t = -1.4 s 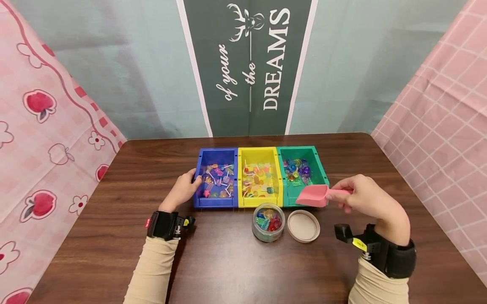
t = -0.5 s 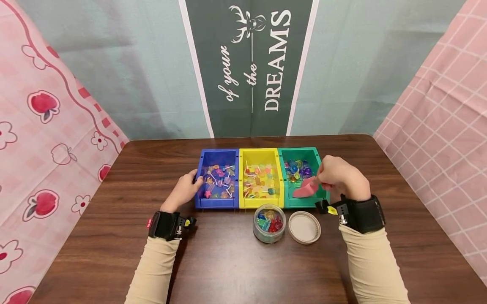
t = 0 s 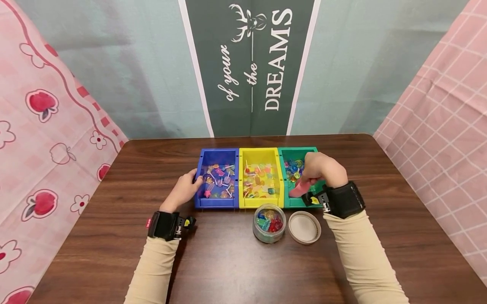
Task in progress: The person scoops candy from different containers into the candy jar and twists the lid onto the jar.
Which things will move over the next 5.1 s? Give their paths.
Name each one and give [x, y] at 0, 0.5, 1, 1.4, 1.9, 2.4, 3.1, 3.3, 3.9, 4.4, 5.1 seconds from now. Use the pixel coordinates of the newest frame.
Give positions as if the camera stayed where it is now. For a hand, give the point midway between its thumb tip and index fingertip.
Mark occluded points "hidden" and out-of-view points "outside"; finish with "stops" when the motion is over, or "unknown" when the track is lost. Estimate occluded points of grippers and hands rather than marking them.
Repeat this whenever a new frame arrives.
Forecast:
pink plastic scoop: [301, 187] [298, 187] [296, 185] [298, 188] [300, 185] [300, 183] [300, 178] [299, 178] [299, 178] [301, 176] [305, 174]
right hand: [312, 183] [307, 181] [310, 185] [312, 193] [312, 196] [311, 195] [309, 191] [308, 192] [309, 191] [312, 187] [319, 186]

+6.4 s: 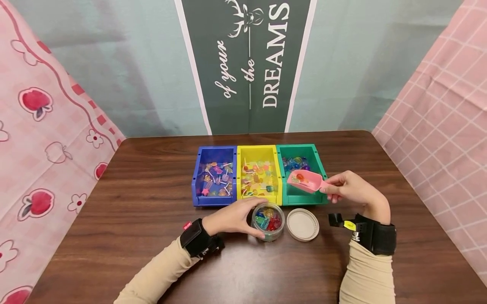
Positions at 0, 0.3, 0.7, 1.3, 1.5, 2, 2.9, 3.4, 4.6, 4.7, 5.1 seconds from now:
pink plastic scoop: [308, 182] [309, 184] [302, 195] [291, 206] [289, 208] [285, 208] [290, 206] [312, 191] [302, 179] [302, 181] [301, 185]
right hand: [329, 193] [331, 196] [324, 202] [312, 214] [311, 216] [302, 210] [307, 209] [332, 197] [319, 180] [318, 181] [317, 189]

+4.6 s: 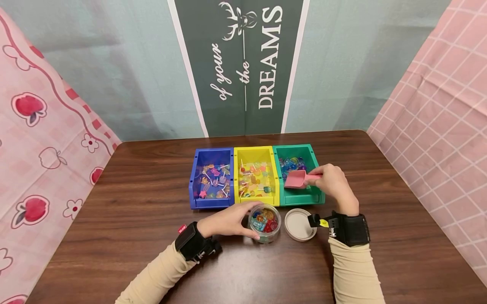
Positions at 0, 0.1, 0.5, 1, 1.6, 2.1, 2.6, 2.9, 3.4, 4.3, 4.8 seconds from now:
pink plastic scoop: [298, 179] [298, 181] [298, 185] [294, 185] [292, 177] [291, 174] [292, 173] [294, 172] [296, 169] [301, 173] [305, 176]
right hand: [315, 180] [315, 181] [313, 189] [308, 189] [301, 186] [300, 185] [301, 186] [304, 180] [309, 180] [316, 184] [326, 188]

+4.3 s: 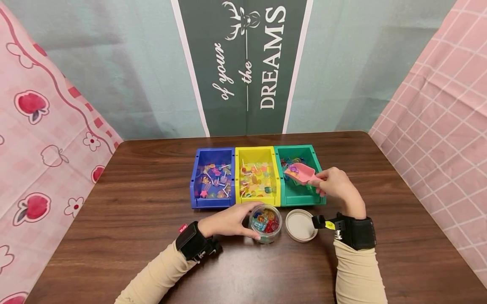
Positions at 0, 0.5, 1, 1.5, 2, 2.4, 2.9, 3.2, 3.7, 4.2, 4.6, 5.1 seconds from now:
pink plastic scoop: [303, 174] [307, 176] [305, 189] [302, 196] [294, 208] [293, 209] [290, 208] [291, 208] [292, 210] [299, 209] [305, 205] [311, 199]
right hand: [317, 185] [328, 189] [327, 199] [323, 207] [314, 218] [314, 217] [310, 213] [310, 212] [311, 212] [318, 212] [325, 210] [331, 205]

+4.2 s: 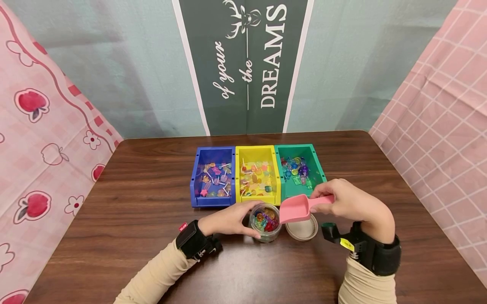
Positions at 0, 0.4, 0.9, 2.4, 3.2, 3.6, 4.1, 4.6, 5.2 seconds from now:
pink plastic scoop: [299, 208] [305, 204] [311, 198] [307, 188] [306, 184] [304, 177] [303, 176] stops
right hand: [318, 211] [325, 209] [331, 204] [323, 192] [322, 190] [316, 190] [312, 188] [313, 187] [311, 184]

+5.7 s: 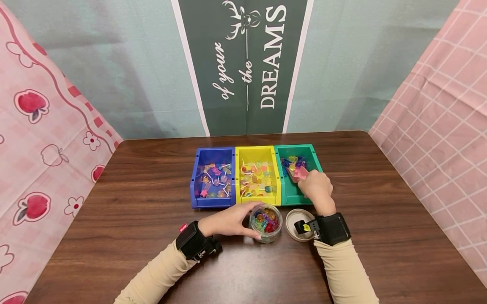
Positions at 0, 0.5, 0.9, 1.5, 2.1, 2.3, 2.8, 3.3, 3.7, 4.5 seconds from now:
pink plastic scoop: [300, 174] [299, 172] [301, 170] [303, 169] [306, 169] [307, 169] [307, 176] [304, 185] [301, 191] [288, 207]
right hand: [310, 186] [312, 184] [313, 180] [316, 178] [319, 180] [322, 181] [326, 189] [326, 196] [321, 202] [309, 215]

